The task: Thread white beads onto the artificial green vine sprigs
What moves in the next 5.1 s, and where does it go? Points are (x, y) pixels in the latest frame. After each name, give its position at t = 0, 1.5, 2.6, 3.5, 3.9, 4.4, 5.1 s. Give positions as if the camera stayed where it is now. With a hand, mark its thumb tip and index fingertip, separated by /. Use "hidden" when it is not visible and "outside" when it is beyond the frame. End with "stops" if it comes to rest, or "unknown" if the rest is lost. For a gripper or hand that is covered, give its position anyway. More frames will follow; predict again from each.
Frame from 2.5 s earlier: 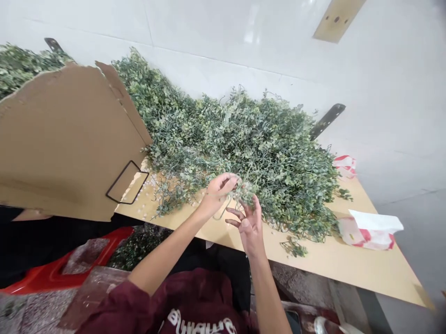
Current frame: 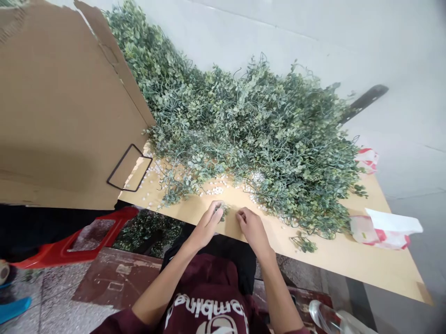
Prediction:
artificial green vine sprig: (224, 212) (231, 210) (230, 208) (233, 215) (227, 219) (225, 218) (234, 232)
small white bead: hidden hidden hidden hidden hidden (239, 197) (245, 225)
left hand: (221, 209)/(225, 208) (230, 210)/(229, 220) (230, 211)/(228, 222) (233, 219)/(231, 222) (227, 223)/(232, 218) (226, 222)/(227, 220) (238, 229)/(236, 235)
right hand: (238, 214)/(237, 217) (236, 211)/(235, 213) (233, 211)/(233, 216) (234, 204)/(229, 204) (221, 203)/(220, 203) (238, 197)/(238, 200) (247, 224)/(245, 227)

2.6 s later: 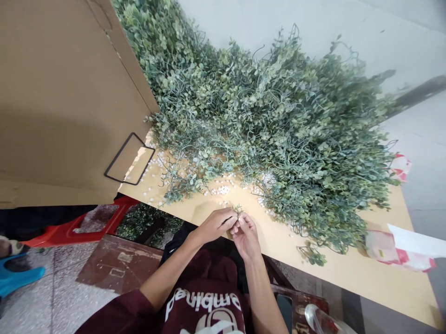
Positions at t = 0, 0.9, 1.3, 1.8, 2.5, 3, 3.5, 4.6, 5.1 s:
artificial green vine sprig: (237, 213) (239, 220) (232, 224) (230, 223) (239, 241) (236, 248) (233, 248) (234, 250) (231, 247)
small white bead: hidden hidden hidden (248, 202) (253, 236) (251, 240) (248, 240) (244, 239) (241, 236)
left hand: (237, 218)/(233, 228) (239, 225)/(236, 228) (232, 228)/(237, 223) (231, 227)/(232, 225) (245, 239)/(241, 245) (245, 243)/(240, 250) (243, 242)/(236, 248) (243, 243)/(238, 249) (240, 241)/(235, 247)
right hand: (240, 218)/(239, 221) (242, 210)/(236, 209) (226, 205)/(225, 205) (246, 202)/(246, 205) (255, 237)/(252, 238) (254, 239)/(250, 240) (250, 237)/(247, 240) (247, 236)/(246, 242) (244, 235)/(242, 239)

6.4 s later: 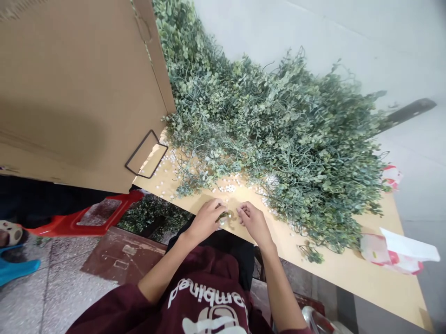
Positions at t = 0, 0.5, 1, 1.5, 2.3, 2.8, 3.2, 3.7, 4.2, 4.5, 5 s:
artificial green vine sprig: (224, 219) (234, 228) (240, 234) (238, 231) (237, 231) (238, 231) (239, 230) (236, 228) (209, 237) (172, 217) hidden
small white bead: (238, 210) (249, 229) (259, 234) (257, 231) (252, 230) (251, 229) (251, 227) (247, 225) hidden hidden hidden
left hand: (225, 217)/(228, 213) (241, 227)/(242, 230) (253, 233)/(248, 238) (251, 231)/(245, 236) (249, 231)/(244, 235) (249, 230)/(245, 236) (248, 226)/(243, 234) (245, 226)/(241, 233) (219, 239)/(216, 242) (182, 215)/(180, 216) (177, 212)/(174, 204)
right hand: (238, 208)/(238, 212) (252, 229)/(249, 227) (261, 233)/(257, 234) (259, 229)/(255, 231) (254, 228)/(251, 230) (253, 227)/(250, 231) (244, 227)/(243, 230) (250, 228)/(247, 229) (270, 211)/(264, 209) (301, 184)/(295, 180) (308, 180)/(307, 180)

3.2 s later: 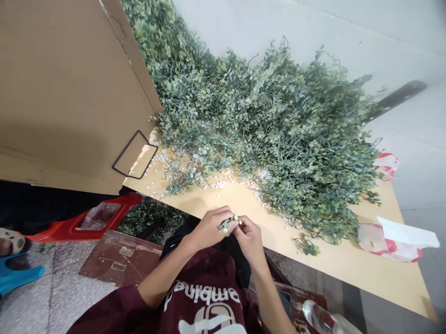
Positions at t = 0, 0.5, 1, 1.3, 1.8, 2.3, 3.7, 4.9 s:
artificial green vine sprig: (227, 225) (224, 223) (199, 234) (164, 217) hidden hidden hidden hidden
artificial green vine sprig: hidden hidden hidden hidden (298, 172) (352, 183) (257, 257) (240, 228)
left hand: (235, 221)/(232, 228) (233, 221)/(230, 228) (208, 235)/(206, 239) (174, 214)/(173, 215) (170, 211)/(168, 204) (197, 233)/(200, 233) (214, 146)/(214, 131) (236, 240)/(233, 242)
right hand: (233, 222)/(233, 225) (238, 222)/(236, 223) (258, 204)/(252, 202) (291, 176)/(286, 173) (298, 172)/(297, 172) (360, 175)/(358, 182) (267, 263)/(258, 267) (240, 237)/(238, 237)

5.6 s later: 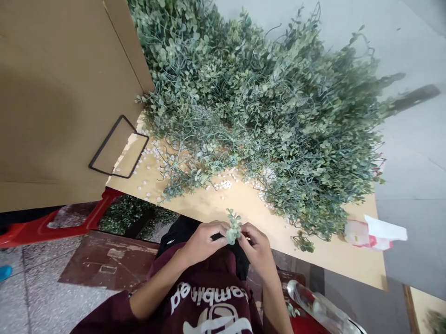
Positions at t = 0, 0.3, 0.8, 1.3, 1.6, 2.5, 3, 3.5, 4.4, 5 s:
artificial green vine sprig: (233, 228) (229, 224) (228, 221) (227, 220) (214, 223) (243, 221) (247, 219) stops
left hand: (229, 238)/(228, 243) (227, 234)/(225, 239) (229, 231)/(223, 234) (224, 222)/(224, 222) (209, 212)/(209, 211) (246, 210)/(236, 220) (251, 212)/(249, 224) (250, 212)/(247, 223) (249, 209)/(247, 221) (250, 226)/(244, 227)
right hand: (239, 235)/(236, 238) (229, 239)/(232, 235) (246, 237)/(244, 242) (235, 245)/(233, 240) (234, 217)/(229, 211) (254, 210)/(252, 213) (253, 207)/(250, 212) (251, 207)/(248, 212) (252, 207)/(249, 210) (237, 190)/(233, 190)

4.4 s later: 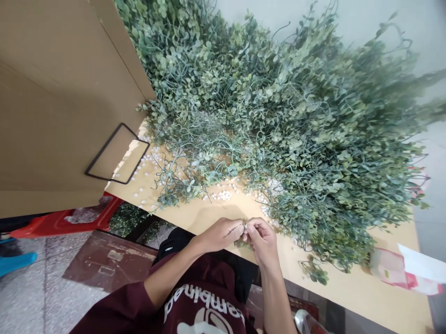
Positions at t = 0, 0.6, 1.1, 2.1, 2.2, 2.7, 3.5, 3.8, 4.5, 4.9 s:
artificial green vine sprig: (243, 236) (245, 238) (236, 238) (245, 246) (245, 247) (245, 254) (241, 245) (239, 242) (240, 237) (237, 234)
small white bead: hidden hidden (239, 200) (253, 259) (254, 259) (256, 260) (250, 250) (248, 243) (249, 240) (243, 236)
left hand: (245, 227)/(243, 240) (247, 246)/(240, 246) (238, 249)/(236, 248) (247, 252)/(249, 250) (248, 252)/(250, 252) (248, 261)/(250, 260) (241, 251)/(244, 252) (239, 246)/(243, 248) (239, 242)/(243, 244) (238, 239)/(240, 242)
right hand: (249, 225)/(247, 227) (234, 204)/(230, 203) (239, 204)/(238, 204) (259, 262)/(255, 258) (259, 262)/(256, 259) (259, 259)/(255, 270) (253, 249)/(250, 257) (251, 242)/(247, 250) (251, 238)/(245, 243) (247, 235)/(243, 240)

